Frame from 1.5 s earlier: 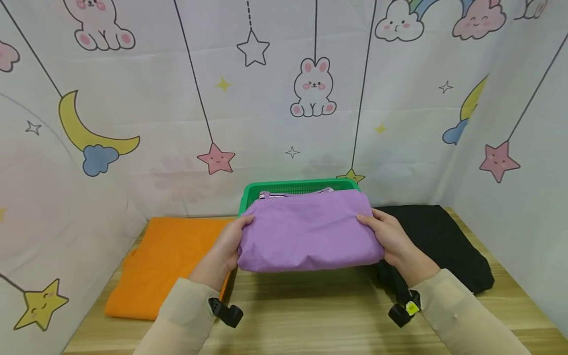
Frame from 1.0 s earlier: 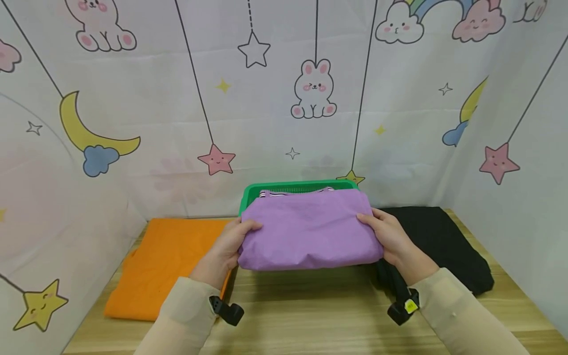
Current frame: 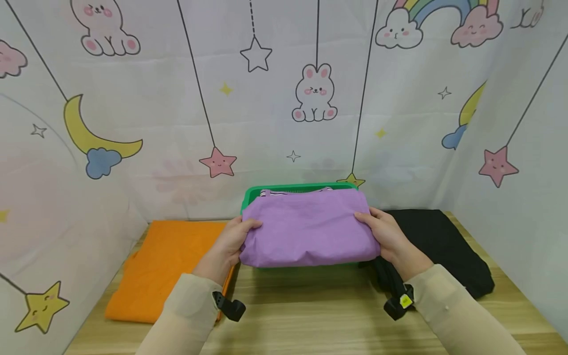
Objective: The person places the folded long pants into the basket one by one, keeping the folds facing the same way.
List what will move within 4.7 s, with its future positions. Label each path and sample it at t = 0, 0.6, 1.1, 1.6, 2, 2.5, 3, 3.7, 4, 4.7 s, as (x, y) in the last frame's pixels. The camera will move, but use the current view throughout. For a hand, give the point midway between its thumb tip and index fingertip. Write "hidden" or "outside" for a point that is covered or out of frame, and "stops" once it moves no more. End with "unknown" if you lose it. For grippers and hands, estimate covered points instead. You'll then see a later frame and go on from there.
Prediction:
folded purple pants: (309, 228) (309, 226) (310, 225) (310, 222) (311, 220) stops
left hand: (258, 218) (260, 216) (260, 214) (259, 211) (260, 209) (260, 207) stops

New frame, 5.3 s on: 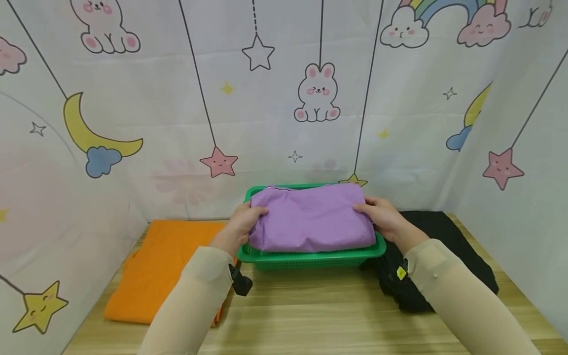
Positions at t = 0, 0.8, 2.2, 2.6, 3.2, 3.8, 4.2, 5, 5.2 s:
left hand: (262, 205) (261, 205) (262, 207) (263, 209) (262, 212) (263, 213) (264, 213) (271, 213) (274, 214)
right hand: (349, 200) (348, 201) (344, 204) (344, 205) (343, 206) (343, 207) (343, 209) (341, 212) (340, 213)

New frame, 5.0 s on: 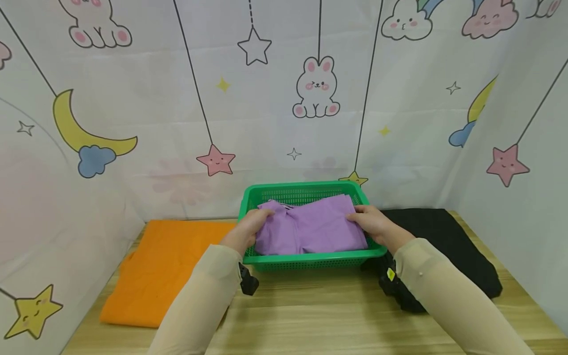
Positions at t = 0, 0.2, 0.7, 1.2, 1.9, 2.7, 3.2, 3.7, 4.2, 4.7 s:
left hand: (269, 212) (273, 213) (271, 208) (273, 210) (272, 211) (269, 209) (265, 207) (261, 208) (255, 209) (255, 213)

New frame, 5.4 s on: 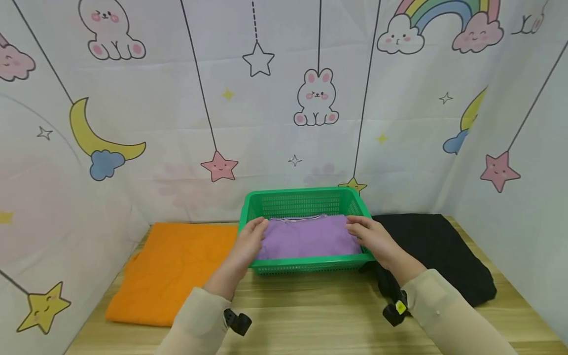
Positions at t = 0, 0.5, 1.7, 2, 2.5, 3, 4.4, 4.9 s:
left hand: (261, 217) (268, 218) (289, 225) (291, 226) (297, 229) (300, 231) (310, 235) unknown

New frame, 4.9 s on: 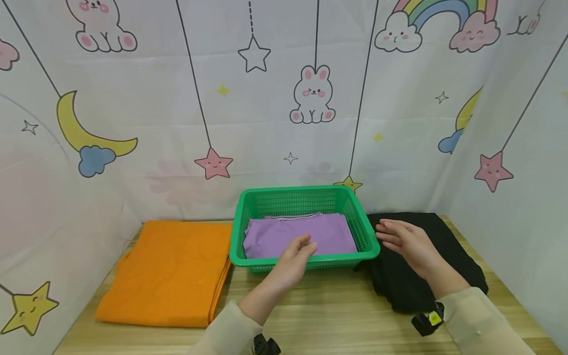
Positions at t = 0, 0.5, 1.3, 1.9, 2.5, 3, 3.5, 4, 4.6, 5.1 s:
right hand: (376, 220) (380, 220) (386, 223) (392, 226) (396, 229) (397, 230) (400, 231) (403, 233) (408, 234) (413, 235)

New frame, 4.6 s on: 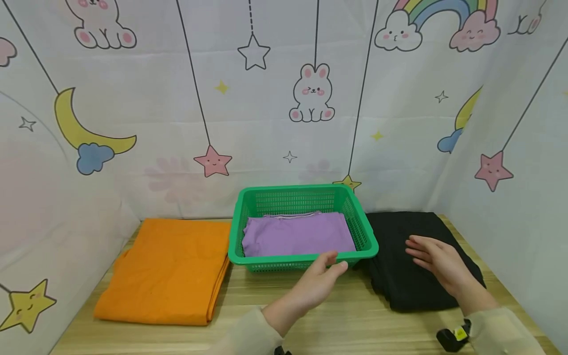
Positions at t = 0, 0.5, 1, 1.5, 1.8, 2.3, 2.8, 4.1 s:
left hand: (336, 255) (343, 259) (346, 263) (348, 266) (350, 267) (353, 269) (354, 271) (361, 273)
right hand: (406, 234) (412, 234) (414, 236) (417, 237) (418, 238) (419, 239) (423, 241) (437, 244)

